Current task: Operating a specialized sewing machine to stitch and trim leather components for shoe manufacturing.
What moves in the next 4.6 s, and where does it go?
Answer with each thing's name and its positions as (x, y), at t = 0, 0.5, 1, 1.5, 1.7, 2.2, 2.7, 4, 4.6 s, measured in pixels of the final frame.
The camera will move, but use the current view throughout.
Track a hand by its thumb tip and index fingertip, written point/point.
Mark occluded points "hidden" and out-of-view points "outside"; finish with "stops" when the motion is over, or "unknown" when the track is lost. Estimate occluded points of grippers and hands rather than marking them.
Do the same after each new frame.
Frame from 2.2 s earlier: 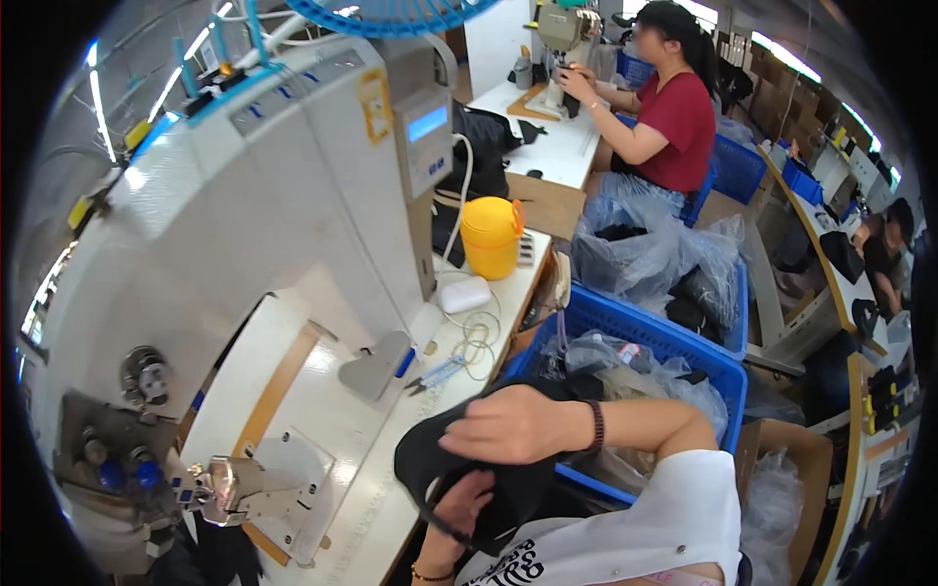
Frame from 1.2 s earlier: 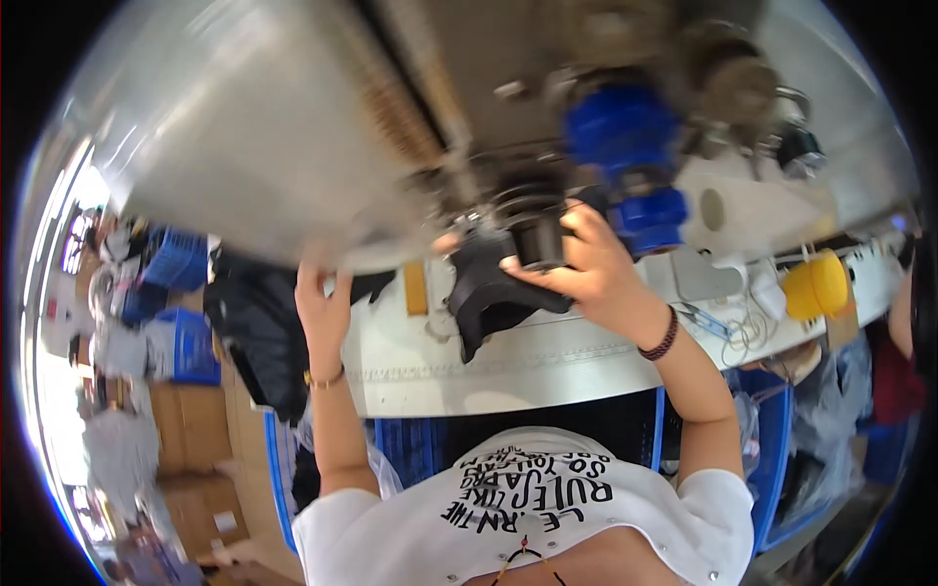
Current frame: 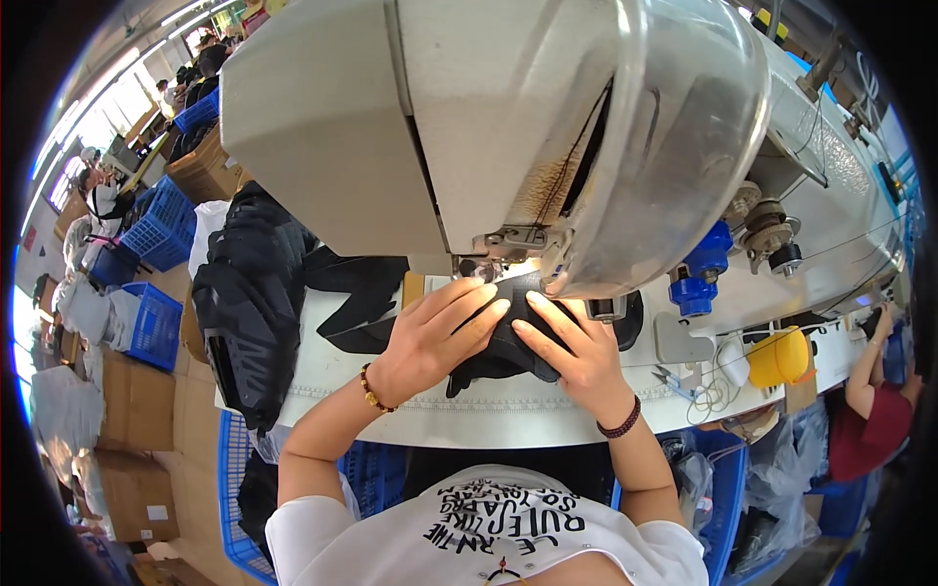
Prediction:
black mesh shoe upper: (516, 325) (512, 329) (509, 324) (508, 320) (506, 323) (500, 319) (502, 321) (496, 350) (507, 327)
black pronged leather overlay piece: (384, 335) (378, 350) (366, 324) (364, 321) (364, 322) (370, 312) (377, 322) (463, 333) (472, 319)
left hand: (483, 331)/(499, 305) (480, 332)/(494, 302) (476, 317)/(487, 295) (468, 308)/(482, 288) (468, 314)/(483, 292) (448, 311)/(472, 289) (462, 325)/(479, 301) (470, 404)/(467, 307) (469, 356)/(487, 334)
right hand: (542, 350)/(521, 324) (544, 349)/(521, 327) (543, 345)/(519, 323) (553, 340)/(509, 310) (552, 347)/(508, 312) (546, 350)/(509, 310) (539, 343)/(519, 312) (575, 333)/(580, 296) (512, 364)/(517, 342)

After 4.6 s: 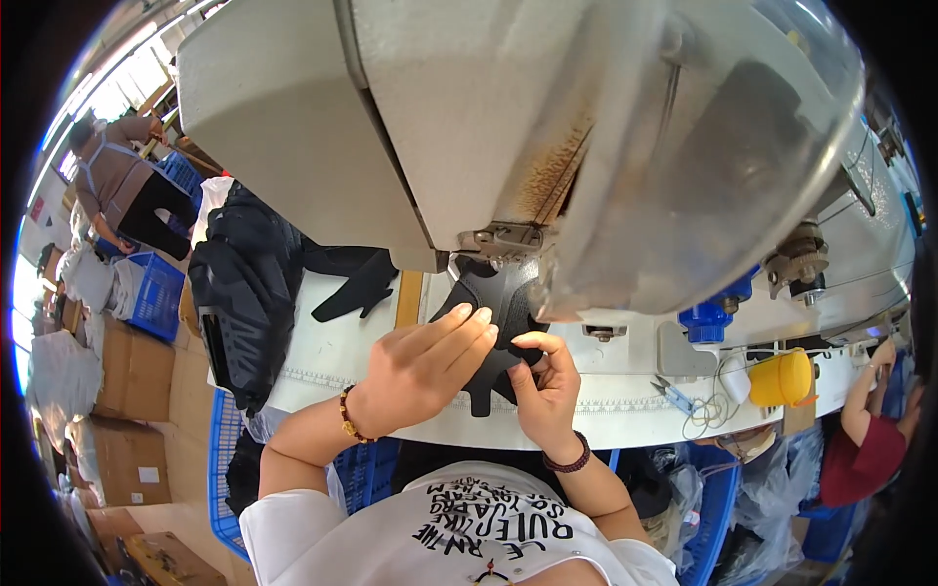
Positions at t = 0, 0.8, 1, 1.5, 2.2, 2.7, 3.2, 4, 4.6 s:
black mesh shoe upper: (509, 325) (518, 318) (510, 316) (510, 310) (513, 297) (519, 296) stops
black pronged leather overlay piece: (472, 315) (468, 328) (470, 309) (471, 311) (468, 295) (465, 288) (463, 284) (477, 281) (477, 283)
left hand: (466, 353)/(487, 332) (468, 353)/(487, 300) (472, 371)/(497, 341) (472, 373)/(498, 345) (481, 367)/(501, 333) (482, 347)/(505, 313) (485, 331)/(508, 296) (475, 330)/(494, 290) (482, 326)/(501, 292)
right hand: (510, 364)/(517, 341) (525, 349)/(536, 322) (524, 353)/(541, 315) (523, 357)/(538, 322) (532, 346)/(532, 326) (531, 330)/(540, 308) (525, 325)/(537, 293) (491, 333)/(480, 326) (575, 309)/(576, 289)

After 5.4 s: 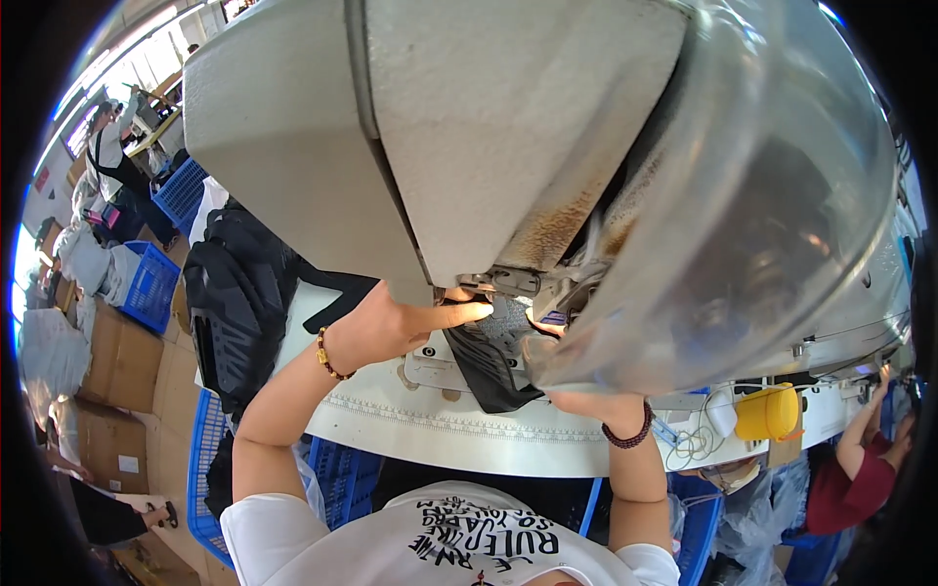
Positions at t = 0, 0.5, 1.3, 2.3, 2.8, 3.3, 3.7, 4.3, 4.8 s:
black mesh shoe upper: (501, 344) (504, 355) (492, 352) (492, 362) (493, 363) (490, 360) (479, 359) (495, 355) (491, 361)
left hand: (429, 328)/(481, 314) (469, 343)/(489, 316) (470, 338)/(481, 313) (472, 327)/(467, 298) (468, 317)/(462, 293) (463, 329)/(468, 306) (447, 333)/(481, 319) (454, 337)/(489, 321) (454, 336)/(487, 319)
right hand: (569, 358)/(559, 347) (545, 351)/(526, 329) (520, 359)/(518, 342) (522, 374)/(525, 329) (532, 368)/(534, 341) (517, 365)/(522, 330) (510, 372)/(515, 333) (535, 378)/(523, 354) (540, 364)/(526, 336)

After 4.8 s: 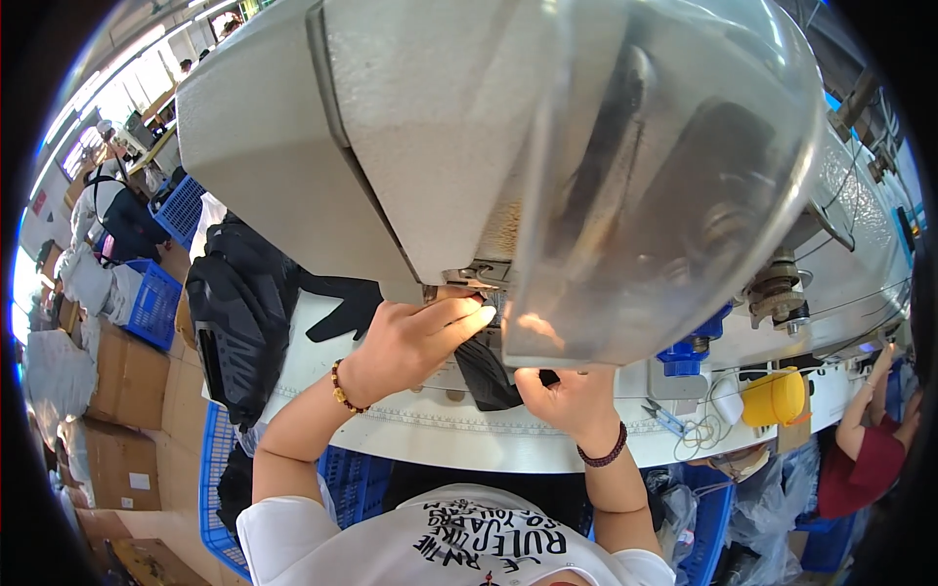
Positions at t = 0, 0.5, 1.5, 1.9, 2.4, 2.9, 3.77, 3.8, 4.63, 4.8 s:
black mesh shoe upper: (490, 359) (491, 357) (483, 358) (479, 360) (483, 363) (484, 359) (482, 352) (483, 352) (490, 330) (492, 330)
left hand: (453, 336)/(484, 317) (451, 333)/(482, 315) (447, 328)/(481, 312) (456, 336)/(475, 312) (459, 333)/(469, 319) (452, 337)/(471, 318) (435, 334)/(467, 316) (434, 334)/(467, 317) (435, 367)/(422, 345) (421, 313)/(407, 275)
right hand: (539, 359)/(523, 333) (526, 357)/(521, 339) (505, 364)/(508, 337) (509, 364)/(511, 327) (518, 358)/(529, 294) (526, 361)/(527, 325) (540, 335)/(542, 308) (541, 338)/(543, 310) (535, 337)/(537, 305) (502, 357)/(505, 324)

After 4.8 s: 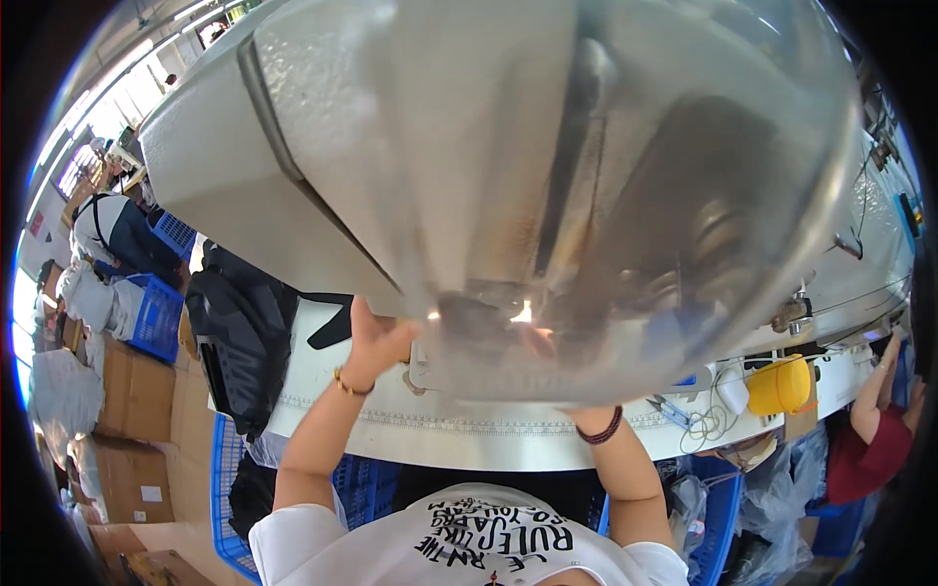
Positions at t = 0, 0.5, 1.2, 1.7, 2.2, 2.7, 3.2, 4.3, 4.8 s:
black mesh shoe upper: (491, 331) (468, 335) (496, 335) (502, 321) (500, 317) (498, 321) (497, 332) (502, 334) (513, 334)
black pronged leather overlay piece: (451, 314) (374, 328) (461, 385) (487, 388) (472, 385) (476, 385) (437, 324) (473, 385) (483, 381)
left hand: (418, 317)/(403, 280) (433, 303)/(435, 285) (463, 363)/(485, 338) (474, 361)/(491, 340) (474, 361)/(492, 343) (473, 358)/(490, 339) (462, 313)/(462, 295) (466, 359)/(484, 342) (466, 355)/(488, 334)
right hand: (503, 358)/(504, 325) (499, 367)/(495, 326) (530, 364)/(522, 338) (537, 359)/(532, 326) (533, 360)/(526, 324) (540, 363)/(525, 327) (521, 336)/(502, 300) (527, 337)/(527, 308) (540, 334)/(531, 318)

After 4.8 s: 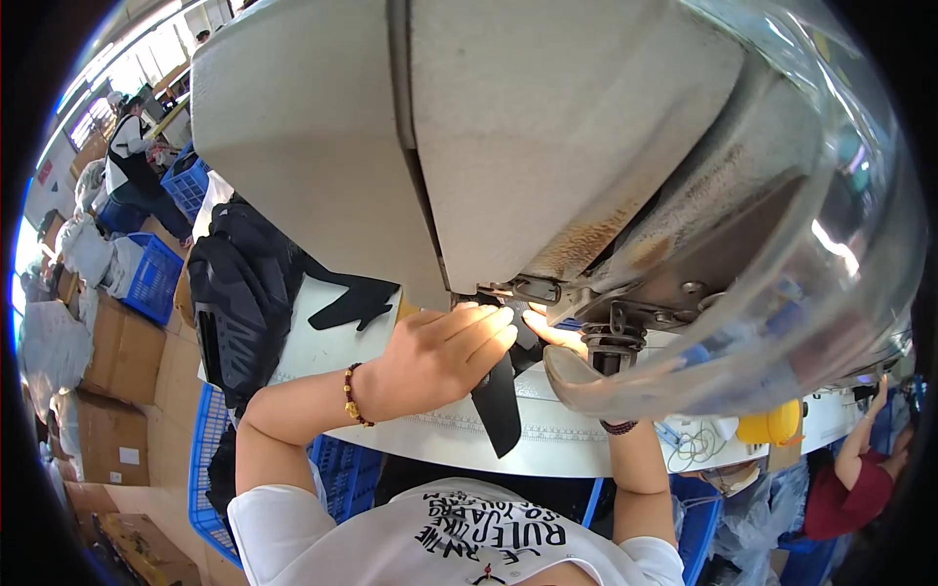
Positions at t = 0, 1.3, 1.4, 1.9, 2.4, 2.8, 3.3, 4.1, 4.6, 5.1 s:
black mesh shoe upper: (525, 337) (520, 326) (522, 327) (521, 322) (527, 326) (520, 335) (511, 334) (504, 334) (499, 333) (496, 332)
black pronged leather overlay piece: (492, 381) (484, 349) (485, 347) (465, 322) (460, 317) (439, 331) (417, 322) (473, 306) stops
left hand: (478, 353)/(503, 335) (476, 366)/(500, 330) (483, 366)/(508, 329) (492, 377)/(496, 343) (485, 377)/(504, 341) (487, 372)/(504, 340) (485, 362)/(501, 325) (474, 348)/(496, 313) (464, 331)/(489, 311) (461, 328)/(486, 308)
right hand: (548, 340)/(542, 323) (508, 379)/(506, 366) (510, 380)/(509, 370) (504, 394)/(494, 383) (510, 394)/(497, 383) (539, 368)/(534, 337) (552, 341)/(537, 318) (531, 353)/(525, 316) (522, 348)/(523, 311) (526, 333)/(528, 309)

